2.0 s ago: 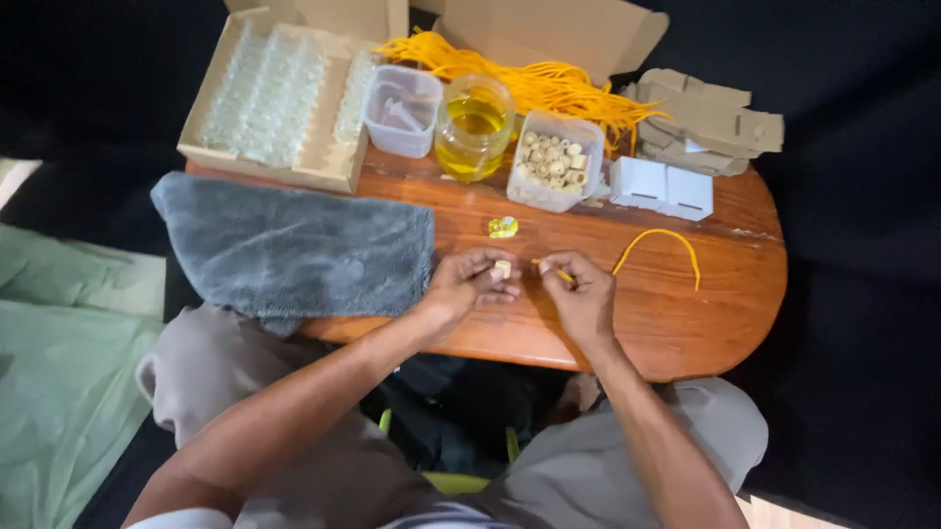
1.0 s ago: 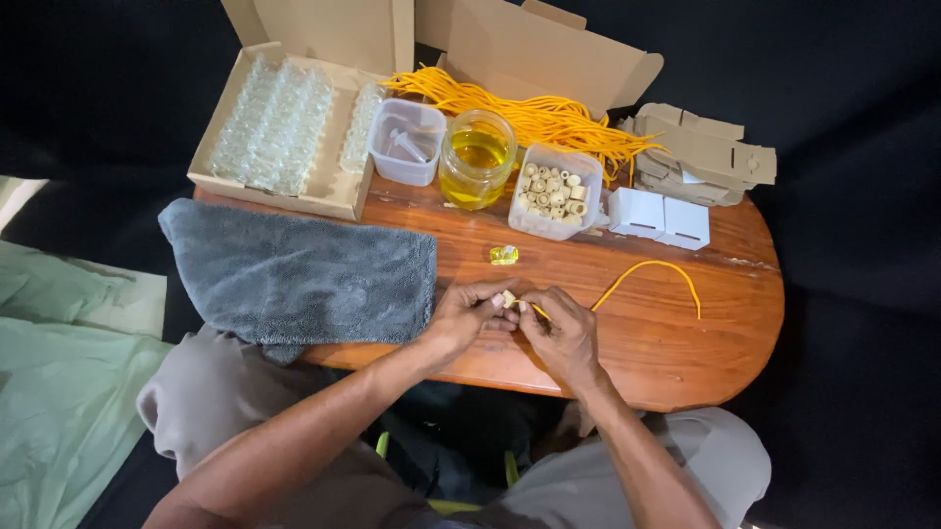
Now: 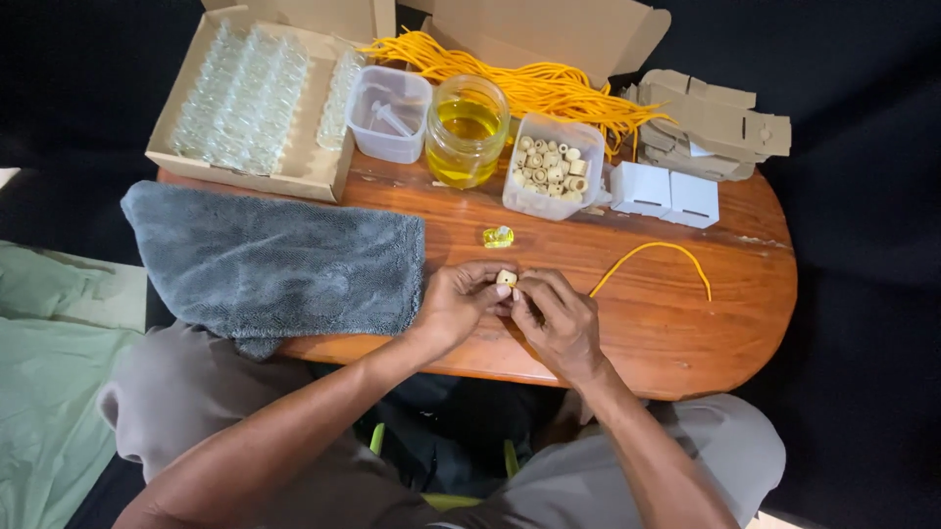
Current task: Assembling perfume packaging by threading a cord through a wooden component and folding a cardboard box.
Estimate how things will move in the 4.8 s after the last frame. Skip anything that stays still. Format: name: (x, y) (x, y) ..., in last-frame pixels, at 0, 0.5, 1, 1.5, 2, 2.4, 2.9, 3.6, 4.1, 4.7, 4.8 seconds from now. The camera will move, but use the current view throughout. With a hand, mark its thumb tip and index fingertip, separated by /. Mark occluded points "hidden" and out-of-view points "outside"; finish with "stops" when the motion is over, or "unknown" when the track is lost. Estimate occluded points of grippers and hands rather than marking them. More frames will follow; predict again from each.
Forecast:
left hand: (509, 287)/(514, 267) (513, 295)/(518, 269) (514, 298)/(512, 279) (514, 298)/(510, 283) (510, 292)/(518, 274) (511, 290)/(514, 273) (512, 292)/(515, 276) (510, 288)/(512, 282) (514, 297)/(515, 287) (512, 299)/(515, 290) (510, 291)/(515, 282)
right hand: (517, 290)/(514, 290) (522, 292)/(519, 296) (527, 294)/(525, 300) (527, 293)/(525, 303) (527, 294)/(525, 296) (523, 288)/(519, 295) (526, 291)/(516, 297) (523, 295)/(521, 289) (530, 304)/(526, 294) (525, 298)/(521, 296) (527, 297)/(521, 294)

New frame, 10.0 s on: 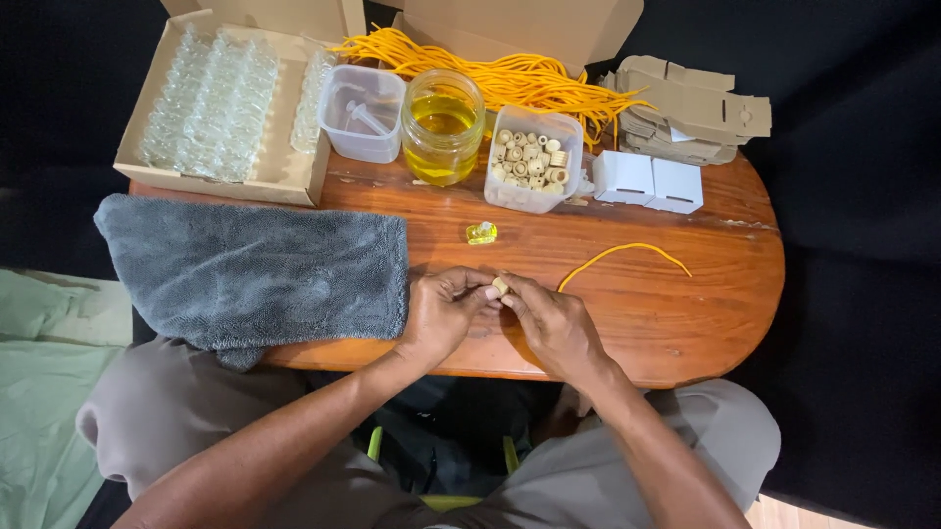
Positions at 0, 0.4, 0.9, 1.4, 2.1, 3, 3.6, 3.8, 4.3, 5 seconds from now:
orange cord: (588, 263) (588, 262) (590, 260) (591, 258) (535, 279) (475, 273) (498, 291) (500, 300) (497, 311) (480, 267)
wooden bottle cap: (500, 285) (501, 287) (506, 290) (505, 287) (521, 277) (481, 282) hidden hidden hidden hidden
left hand: (502, 291)/(503, 283) (499, 288)/(503, 283) (492, 288)/(499, 289) (488, 290)/(491, 281) (404, 216)/(410, 211) (388, 183)/(386, 182) (485, 275)/(484, 264) (497, 288)/(499, 280) (503, 296)/(510, 289) (475, 264)/(479, 247)
right hand: (506, 298)/(498, 280) (509, 293)/(501, 280) (512, 295)/(503, 280) (508, 294)/(500, 278) (526, 292)/(520, 270) (548, 301)/(544, 271) (508, 309)/(504, 306) (507, 305)/(496, 297) (508, 295)/(506, 280) (548, 274)/(537, 274)

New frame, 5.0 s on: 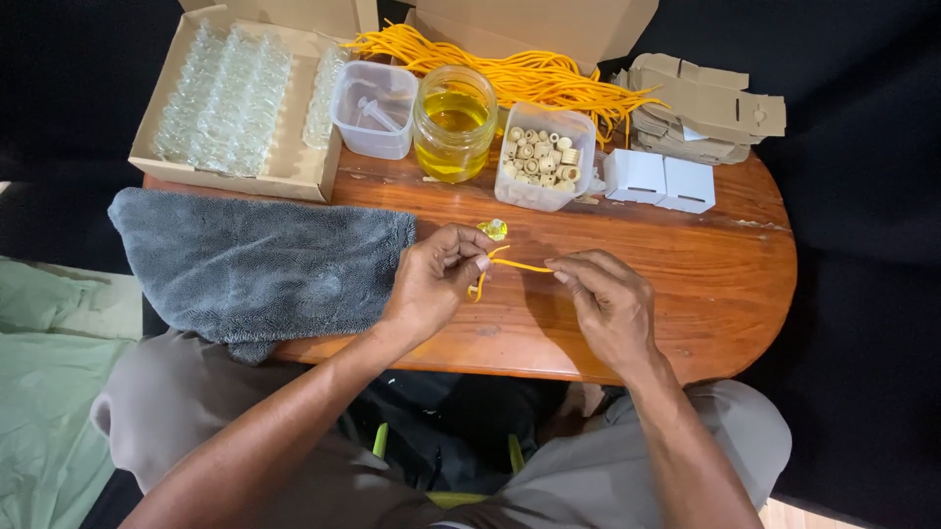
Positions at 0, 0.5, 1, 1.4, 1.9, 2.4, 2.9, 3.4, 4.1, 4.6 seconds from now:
orange cord: (491, 264) (503, 292) (517, 301) (518, 302) (516, 304) (528, 293) (540, 283) (523, 306) (520, 314) (519, 312)
left hand: (486, 261)/(490, 244) (509, 283)/(512, 278) (521, 295)/(523, 292) (526, 294)/(523, 294) (522, 296)/(522, 287) (515, 305)/(511, 307) (470, 307)/(453, 320) (516, 306)/(520, 294) (515, 300)/(521, 290) (509, 298)/(518, 289)
right hand: (560, 272)/(548, 272) (543, 296)/(534, 270) (542, 301)/(542, 264) (539, 291)/(534, 282) (541, 289)/(534, 289) (576, 277)/(559, 283) (639, 249)/(632, 254) (537, 295)/(529, 302) (530, 291)/(529, 295) (539, 286)/(532, 290)

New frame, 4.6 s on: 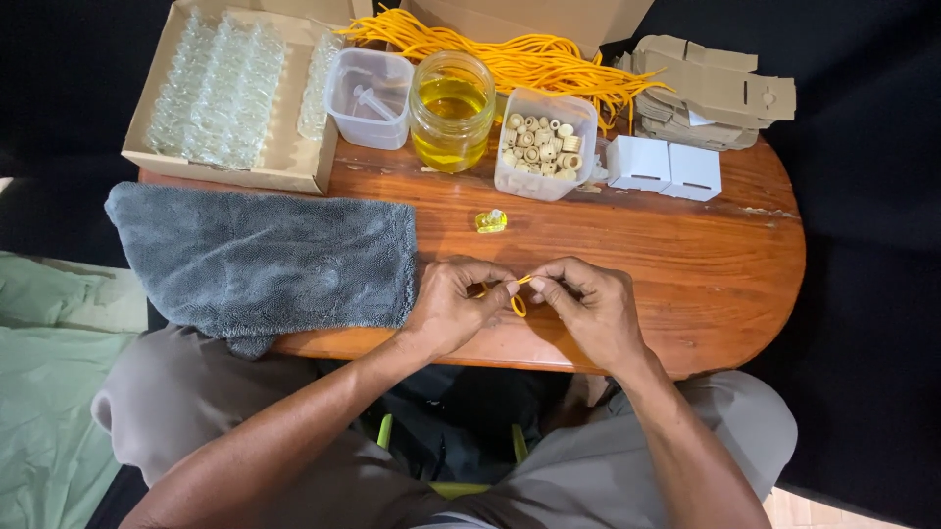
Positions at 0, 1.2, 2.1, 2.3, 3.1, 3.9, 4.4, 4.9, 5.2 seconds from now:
orange cord: (518, 304) (515, 311) (507, 288) stops
left hand: (508, 290)/(517, 280) (517, 292)/(525, 285) (538, 148)/(545, 157) (543, 154)/(547, 161) (526, 143)/(542, 145) (545, 128)/(555, 138) (535, 124)/(548, 128) (550, 111)/(559, 115) (544, 236)/(556, 229)
right hand: (538, 278)/(531, 282) (519, 279)/(522, 276) (541, 254)/(537, 255) (541, 253)/(537, 254) (533, 250)/(531, 254) (530, 259)/(529, 264) stops

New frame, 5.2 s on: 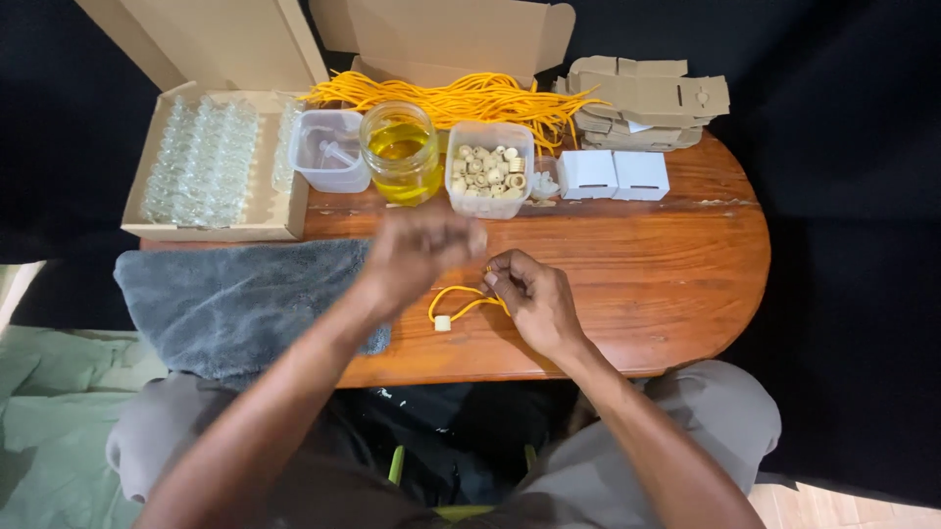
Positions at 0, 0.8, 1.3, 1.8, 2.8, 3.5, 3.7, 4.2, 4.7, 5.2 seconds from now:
orange cord: (469, 301) (469, 288) (469, 291) (470, 292) (468, 294) (470, 306) (468, 311) (461, 314) (464, 307) (393, 254)
wooden bottle cap: (443, 322) (443, 322) (443, 322) (443, 322) (443, 322) (443, 322) (443, 322) (458, 312) (474, 303) (489, 294)
small wooden bead: (478, 240) (466, 291) (464, 291) (463, 290) (464, 292) (462, 296) (462, 295) (463, 293) (462, 293) (477, 293)
left hand: (482, 249)/(492, 242) (466, 297)/(465, 285) (464, 293)/(464, 284) (462, 293)/(462, 285) (464, 295)/(464, 284) (461, 295)/(465, 288) (462, 295)/(466, 287) (459, 295)/(469, 286) (453, 291)/(456, 284) (304, 216)/(277, 207)
right hand: (486, 277)/(484, 275) (478, 287)/(472, 291) (477, 291)/(469, 289) (477, 290)/(472, 292) (475, 293)/(468, 296) (465, 303)/(462, 300) (469, 293)/(462, 297) (466, 299)/(464, 281) (464, 300)/(466, 295) (475, 303)/(474, 292)

